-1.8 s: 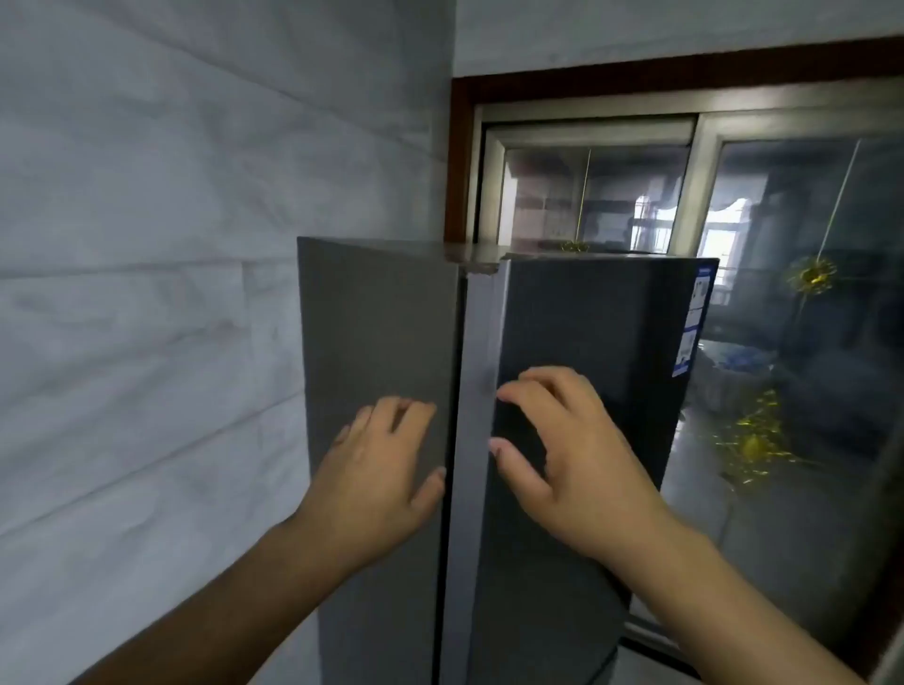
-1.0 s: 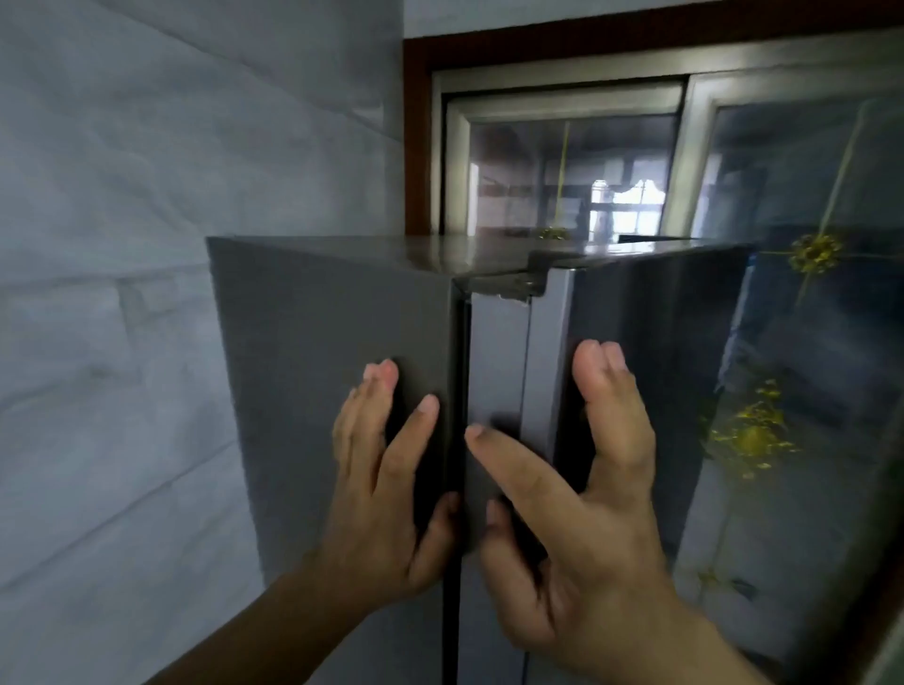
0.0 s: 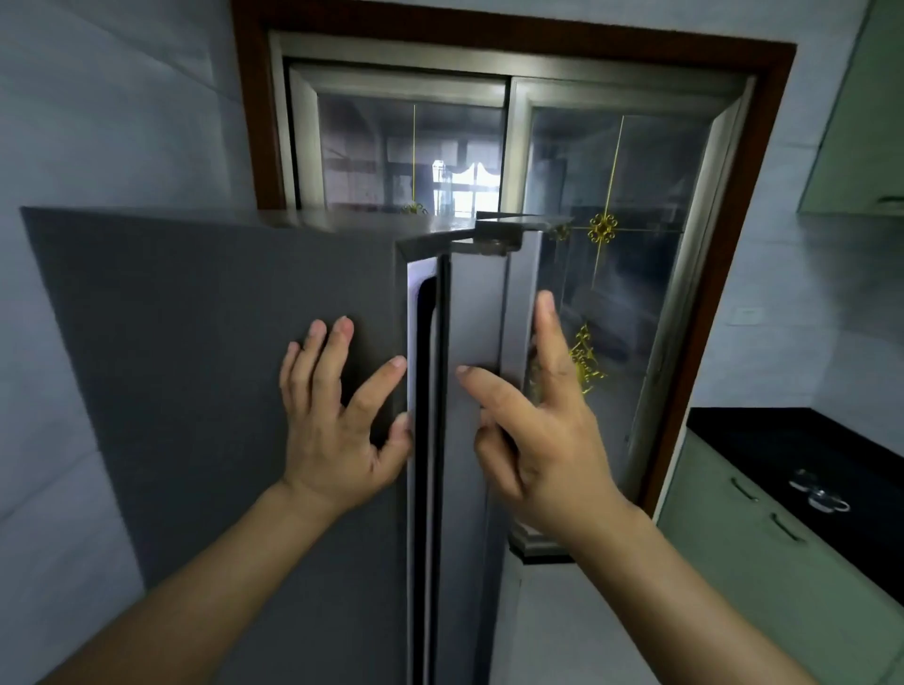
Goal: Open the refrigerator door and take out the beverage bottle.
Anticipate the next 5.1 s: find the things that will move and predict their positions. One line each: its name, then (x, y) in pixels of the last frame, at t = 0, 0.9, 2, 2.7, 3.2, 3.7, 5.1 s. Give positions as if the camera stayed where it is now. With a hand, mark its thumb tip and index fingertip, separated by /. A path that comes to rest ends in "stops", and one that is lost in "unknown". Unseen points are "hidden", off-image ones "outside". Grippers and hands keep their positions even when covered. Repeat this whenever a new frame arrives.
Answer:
dark gray refrigerator door: (483, 452) (718, 489) (681, 434) (663, 399) (682, 393) (684, 396) (657, 422)
blue plastic beverage bottle: hidden (422, 370) (422, 370) (422, 370) (424, 365) (415, 371) (555, 429)
light blue bottle cap: hidden (424, 321) (424, 321) (424, 321) (427, 321) (418, 323) (578, 333)
left hand: (404, 402)/(394, 349) (409, 409)/(393, 354) (404, 408)/(370, 356) (512, 400)/(497, 385) (449, 362)/(411, 359) (442, 374)/(406, 364) (598, 447)/(576, 400)
right hand: (490, 412)/(467, 376) (678, 470)/(680, 409) (632, 369)/(645, 356) (593, 343)/(602, 333) (601, 346)/(621, 339) (606, 351)/(628, 340) (743, 374)/(766, 370)

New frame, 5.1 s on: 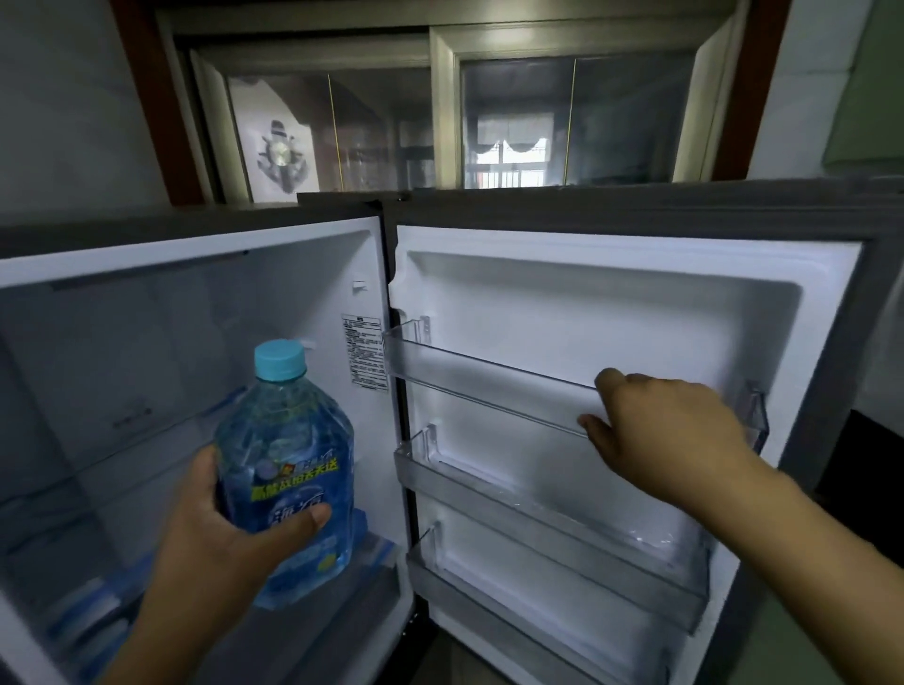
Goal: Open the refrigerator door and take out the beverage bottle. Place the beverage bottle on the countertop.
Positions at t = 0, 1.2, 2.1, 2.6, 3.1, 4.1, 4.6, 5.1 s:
dark gray refrigerator door: (593, 438) (494, 491) (395, 460) (356, 426) (356, 426) hidden hidden hidden
blue plastic beverage bottle: (288, 487) outside outside outside hidden hidden hidden hidden
light blue bottle cap: (280, 359) outside outside hidden hidden hidden hidden hidden
left hand: (321, 520)/(279, 455) outside outside unknown
right hand: (577, 405)/(612, 400) outside outside outside unknown

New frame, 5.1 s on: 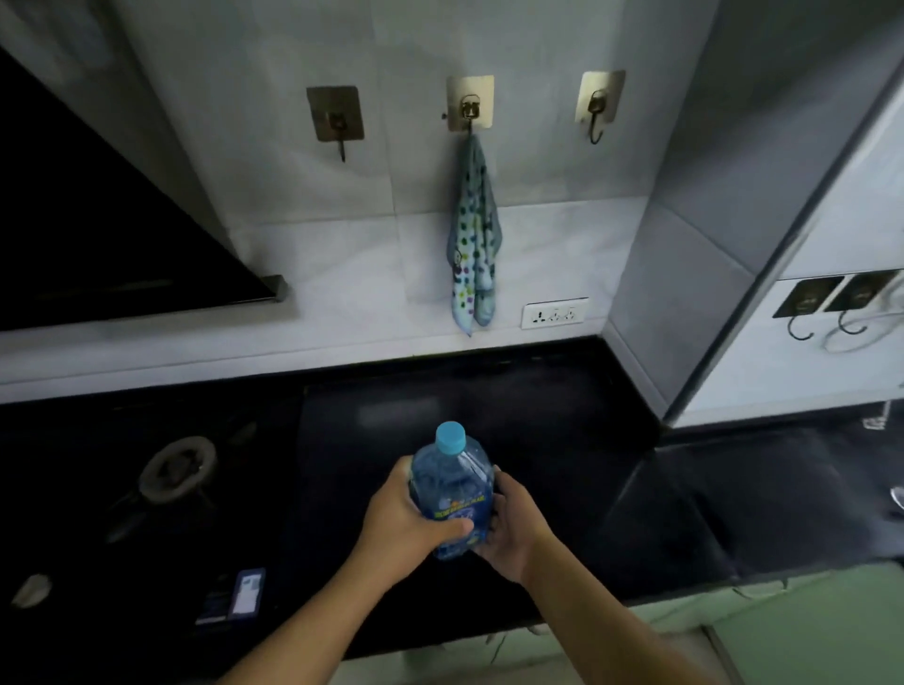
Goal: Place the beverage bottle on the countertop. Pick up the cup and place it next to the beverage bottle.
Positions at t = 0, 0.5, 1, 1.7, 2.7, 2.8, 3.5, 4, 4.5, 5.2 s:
blue plastic beverage bottle: (452, 494) (465, 443) (466, 448) stops
light blue bottle cap: (451, 436) (467, 386) (465, 401) stops
small clear glass cup with handle: (898, 499) (898, 499) (898, 499) (898, 499) (898, 499) (898, 499) (898, 499) (898, 499) (901, 494) (593, 528)
left hand: (468, 531)/(439, 468) (476, 461)/(457, 417) (473, 468)/(459, 419) (458, 536)/(428, 493) (508, 566)/(460, 537) (525, 561)/(489, 532) (765, 548)/(723, 511) (767, 543)/(728, 499) (763, 544)/(725, 501) (570, 528)/(582, 530)
right hand: (488, 470)/(455, 494) (503, 420)/(464, 437) (493, 415)/(465, 433) (520, 523)/(533, 505) (860, 598)/(869, 591) (846, 592)/(853, 584) outside outside outside (619, 556)/(617, 571)

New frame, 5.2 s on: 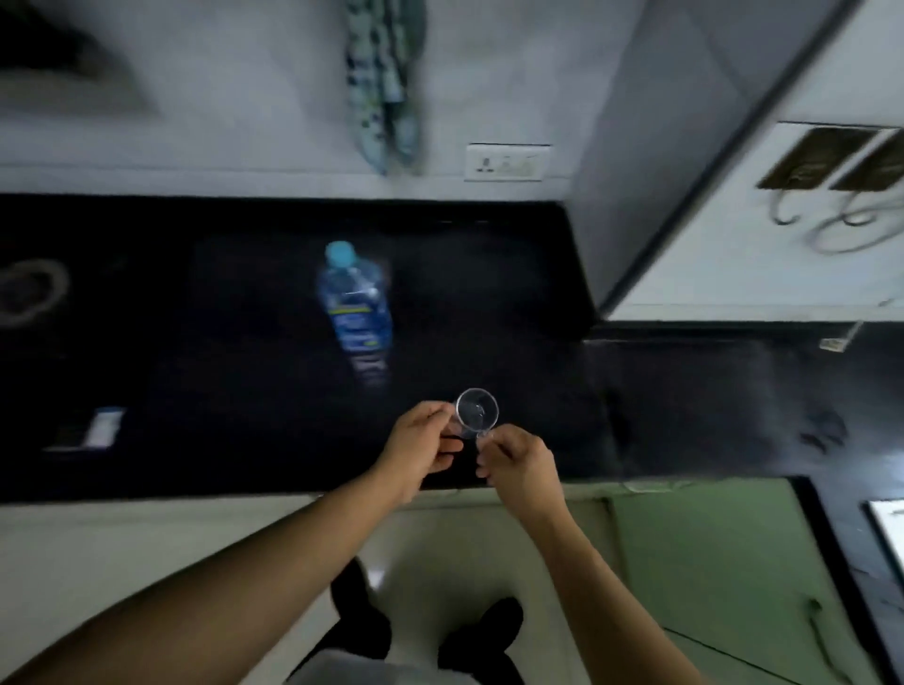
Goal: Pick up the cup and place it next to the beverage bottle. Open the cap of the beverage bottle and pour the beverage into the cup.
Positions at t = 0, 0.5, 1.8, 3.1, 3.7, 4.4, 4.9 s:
blue plastic beverage bottle: (356, 304) (356, 304) (362, 309) (231, 312) (179, 314) (197, 307) (230, 337)
light blue bottle cap: (340, 254) (340, 254) (347, 256) (48, 108) outside (1, 171) (95, 199)
small clear glass cup with handle: (476, 412) (342, 415) (356, 414) stops
left hand: (447, 410)/(459, 413) (308, 418)/(325, 409) (361, 332)/(348, 283) (208, 335)/(173, 244) (96, 342)/(116, 243) (141, 358)/(101, 277) (172, 374)/(167, 276)
right hand: (488, 445)/(480, 459) (350, 439)/(349, 451) (403, 379)/(409, 374) (44, 143)/(162, 147) outside (77, 173)/(144, 204) (65, 195)/(169, 200)

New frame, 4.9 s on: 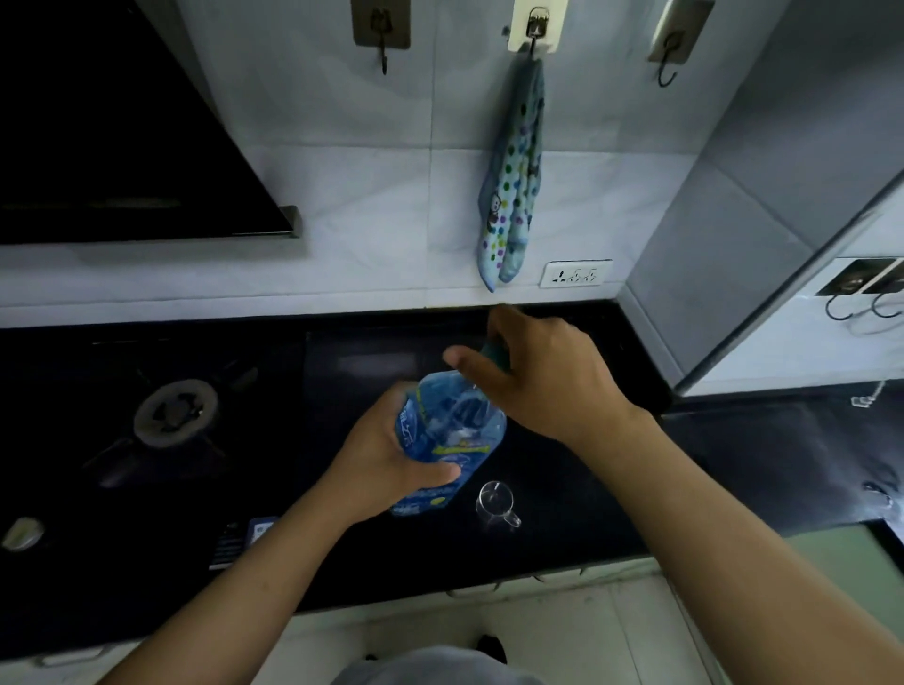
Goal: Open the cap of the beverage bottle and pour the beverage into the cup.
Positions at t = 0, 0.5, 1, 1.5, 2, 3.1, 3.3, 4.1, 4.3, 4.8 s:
blue plastic beverage bottle: (448, 441) (475, 441) (473, 454) (445, 494) (442, 507) (451, 516) stops
light blue bottle cap: (494, 354) (528, 364) (560, 370) (577, 453) (587, 500) stops
left hand: (457, 477)/(439, 397) (481, 477)/(465, 402) (482, 493)/(464, 423) (449, 537)/(438, 472) (444, 552)/(431, 493) (445, 557)/(435, 501) stops
right hand: (455, 351)/(501, 347) (506, 367)/(514, 350) (563, 375)/(553, 375) (576, 511)/(569, 494) (561, 522)/(570, 488) stops

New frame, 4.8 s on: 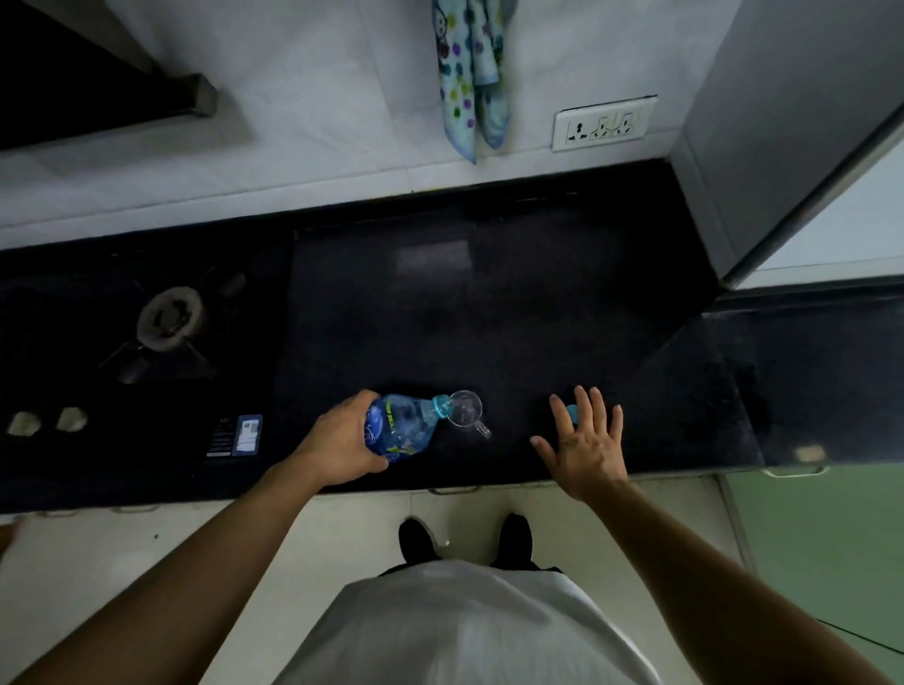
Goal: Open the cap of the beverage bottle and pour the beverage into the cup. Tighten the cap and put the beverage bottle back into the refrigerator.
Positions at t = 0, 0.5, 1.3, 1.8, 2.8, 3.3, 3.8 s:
blue plastic beverage bottle: (398, 425) (399, 426) (398, 413) (406, 386) (422, 358) (410, 341) (418, 335)
light blue bottle cap: (572, 414) (572, 414) (516, 384) (441, 324) (432, 254) (420, 226) (425, 223)
left hand: (386, 467)/(384, 412) (385, 467)/(384, 413) (400, 452)/(387, 393) (410, 430)/(389, 364) (430, 397)/(402, 318) (419, 383)/(392, 300) (430, 378)/(398, 290)
right hand: (536, 434)/(559, 394) (536, 433)/(558, 394) (514, 387)/(513, 371) (435, 335)/(428, 317) (420, 253)/(388, 226) (444, 245)/(388, 209) (383, 145)/(519, 228)

